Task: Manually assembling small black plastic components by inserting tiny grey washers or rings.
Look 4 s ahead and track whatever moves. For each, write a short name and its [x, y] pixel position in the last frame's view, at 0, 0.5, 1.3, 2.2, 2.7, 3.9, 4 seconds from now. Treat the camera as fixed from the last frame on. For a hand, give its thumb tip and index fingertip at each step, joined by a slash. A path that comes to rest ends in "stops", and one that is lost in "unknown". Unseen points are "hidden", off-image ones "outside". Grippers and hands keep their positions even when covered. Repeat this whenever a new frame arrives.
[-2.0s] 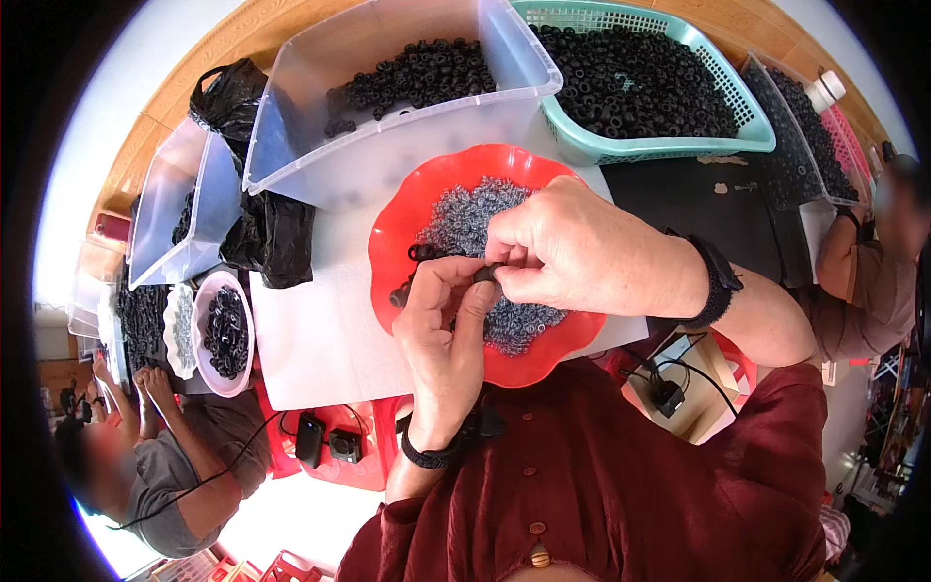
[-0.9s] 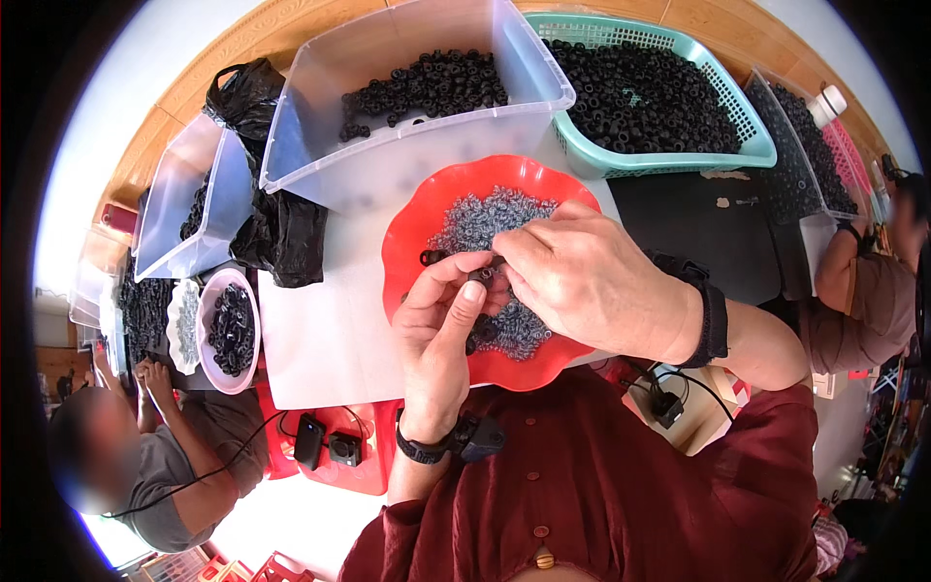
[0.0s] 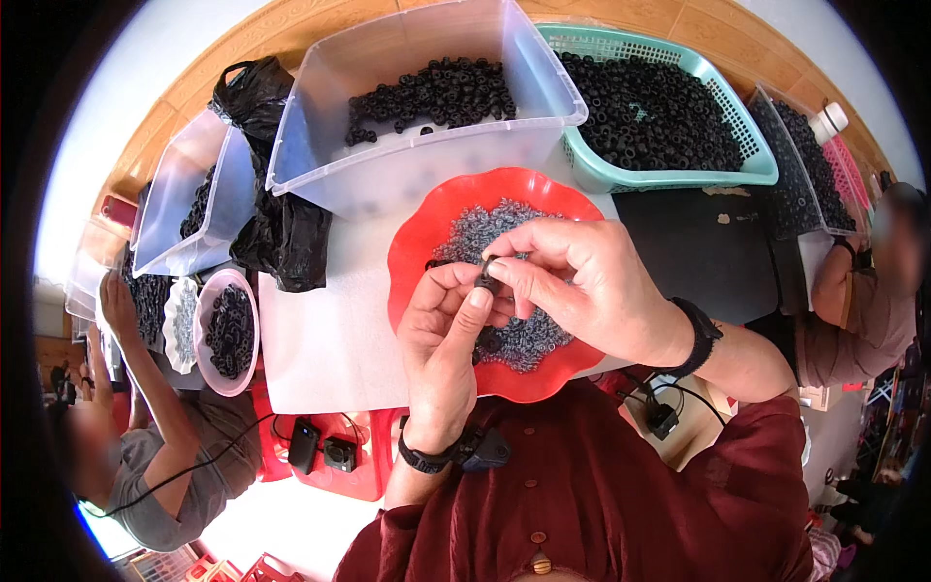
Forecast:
left hand: [479, 291]/[480, 271] [481, 291]/[478, 271] [479, 290]/[480, 271] [492, 294]/[488, 274] [506, 296]/[519, 286] [489, 287]/[487, 267] [490, 287]/[488, 267]
right hand: [507, 271]/[499, 263] [505, 271]/[502, 267] [503, 271]/[502, 264] [524, 310]/[505, 258] [525, 308]/[512, 267] [517, 276]/[520, 268] [516, 280]/[519, 269]

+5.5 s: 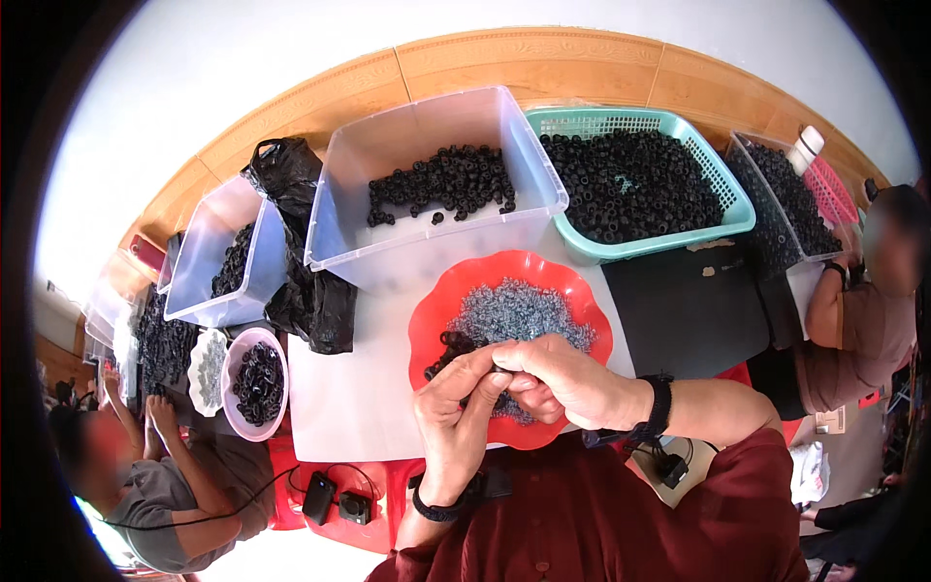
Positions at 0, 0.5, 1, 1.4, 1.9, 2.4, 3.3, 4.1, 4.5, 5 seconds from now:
small black plastic component: [500, 368] [498, 362] [495, 356] [493, 351] [499, 351] [498, 356] [499, 338] [497, 340] stops
left hand: [503, 373]/[504, 348] [497, 367]/[498, 345] [491, 359]/[487, 339] [487, 357]/[496, 338] [494, 359]/[495, 339] [495, 365]/[495, 345] [485, 345]/[493, 331] [503, 346]/[514, 329] [497, 347]/[508, 330] [490, 347]/[501, 328]
right hand: [501, 349]/[529, 388] [501, 333]/[523, 386] [498, 348]/[511, 356] [513, 356]/[528, 350] [528, 356]/[531, 345] [520, 361]/[532, 350] [512, 355]/[500, 311] [520, 356]/[503, 316] [514, 350]/[493, 313] [512, 351]/[492, 316]

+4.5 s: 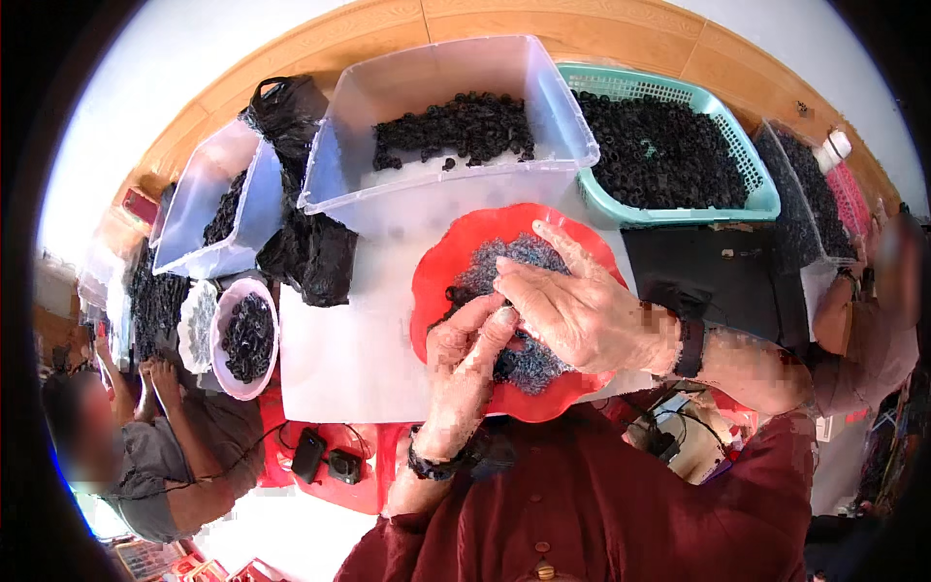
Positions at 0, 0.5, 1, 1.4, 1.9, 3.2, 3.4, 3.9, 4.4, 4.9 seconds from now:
small black plastic component: [506, 303] [509, 309] [512, 317] [524, 328] hidden hidden hidden hidden hidden hidden
small black plastic component: hidden hidden hidden hidden hidden [468, 306] [472, 306] [449, 309] [463, 309] [507, 305]
left hand: [510, 312]/[523, 293] [501, 310]/[514, 290] [511, 323]/[518, 293] [519, 333]/[522, 304] [511, 323]/[514, 299] [464, 316]/[455, 290] [475, 314]/[466, 289] [453, 314]/[452, 289] [468, 315]/[465, 292] [515, 311]/[510, 293]
right hand: [527, 316]/[509, 273] [525, 317]/[507, 277] [519, 287]/[541, 346] [525, 297]/[545, 351] [510, 296]/[535, 350] [465, 296]/[491, 303] [475, 300]/[493, 315] [509, 295]/[511, 283] [513, 281]/[520, 279] [529, 274]/[532, 287]

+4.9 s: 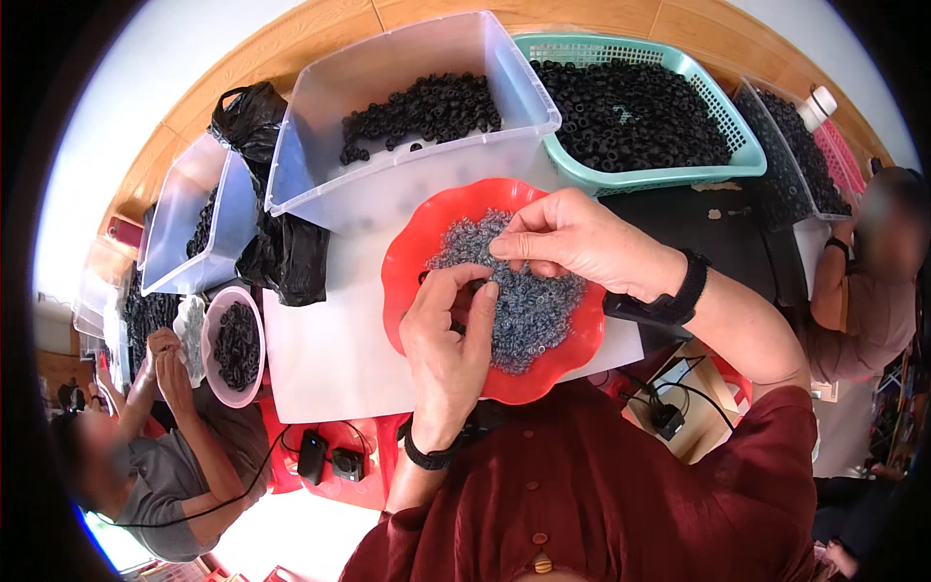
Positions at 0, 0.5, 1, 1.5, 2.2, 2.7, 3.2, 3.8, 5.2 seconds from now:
small black plastic component: [477, 285] [482, 298] [468, 300] [460, 294] [433, 294] [477, 294] [480, 291] stops
left hand: [487, 290]/[480, 272] [490, 306]/[473, 285] [483, 313]/[459, 293] [458, 303]/[454, 283] [409, 294]/[428, 277] [454, 288]/[474, 274] [476, 289]/[474, 275] [474, 296]/[471, 272] [481, 299]/[472, 279]
right hand: [495, 250]/[502, 263] [496, 280]/[498, 286] [491, 295]/[498, 291] [459, 294]/[482, 291] [504, 285]/[507, 278] [484, 284]/[474, 274] [493, 273]/[495, 270] [502, 275]/[495, 273] [511, 283]/[504, 269]

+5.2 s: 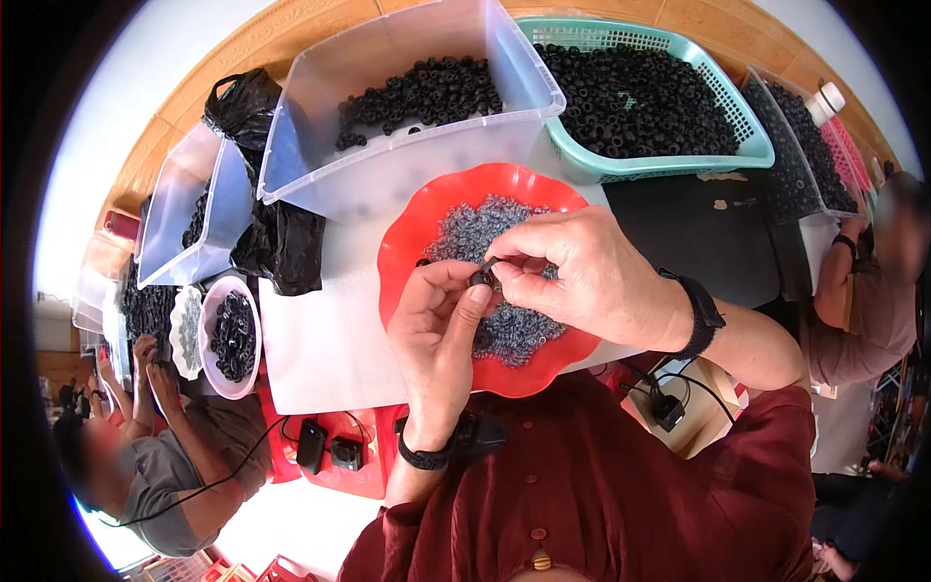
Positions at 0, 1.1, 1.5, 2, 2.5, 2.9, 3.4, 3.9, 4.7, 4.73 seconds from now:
small black plastic component: [483, 278] [482, 274] [483, 259] [471, 264] [458, 269] [446, 202] [432, 106] [420, 15] hidden hidden
left hand: [480, 289]/[471, 268] [476, 281]/[471, 264] [482, 268]/[489, 249] [485, 280]/[495, 257] [459, 278]/[470, 256] [500, 315]/[491, 290] [512, 325]/[518, 291] [370, 301]/[368, 275] [401, 296]/[386, 271] [401, 296]/[385, 271]
right hand: [512, 272]/[504, 258] [503, 294]/[489, 250] [510, 269]/[487, 228] [513, 292]/[484, 250] [482, 290]/[468, 250] [478, 294]/[500, 359] [505, 297]/[532, 347] [439, 118]/[427, 127] [429, 276]/[456, 255] [427, 275]/[458, 255]

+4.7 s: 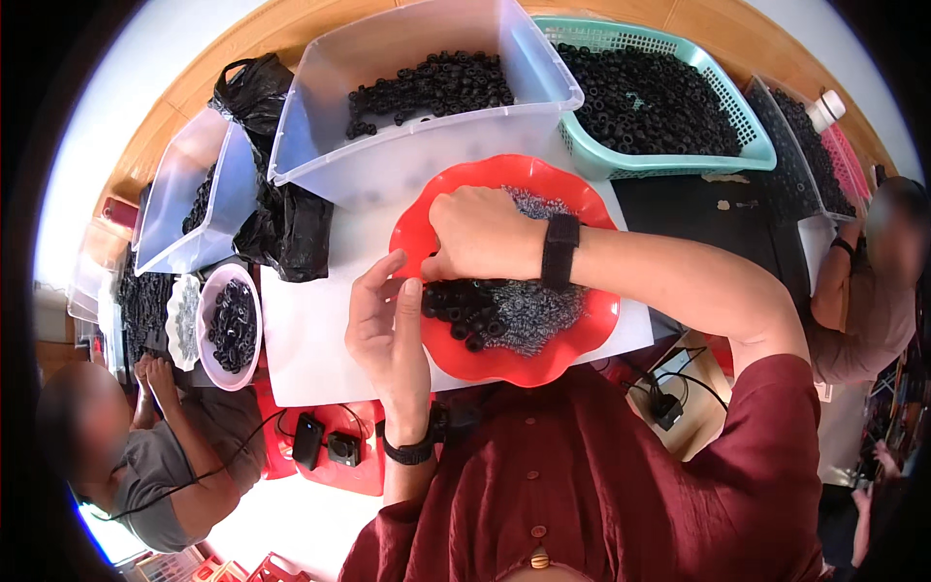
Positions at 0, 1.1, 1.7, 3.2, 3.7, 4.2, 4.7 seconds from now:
small black plastic component: hidden [434, 274] hidden [491, 266] [486, 269] [481, 270] [481, 280]
tiny grey washer: hidden hidden [517, 256] [511, 260] [508, 256] [499, 269] [515, 259]
left hand: [414, 282]/[397, 257] [431, 281]/[427, 256] [518, 272]/[531, 263] [476, 268]/[491, 247] [475, 269]/[486, 246] [466, 266]/[479, 250] [468, 278]/[475, 246]
right hand: [438, 264]/[468, 245] [527, 282]/[532, 279] [530, 244]/[519, 245] [533, 262]/[529, 254] [528, 261]/[532, 253] [521, 273]/[524, 266] [532, 265]/[531, 253]

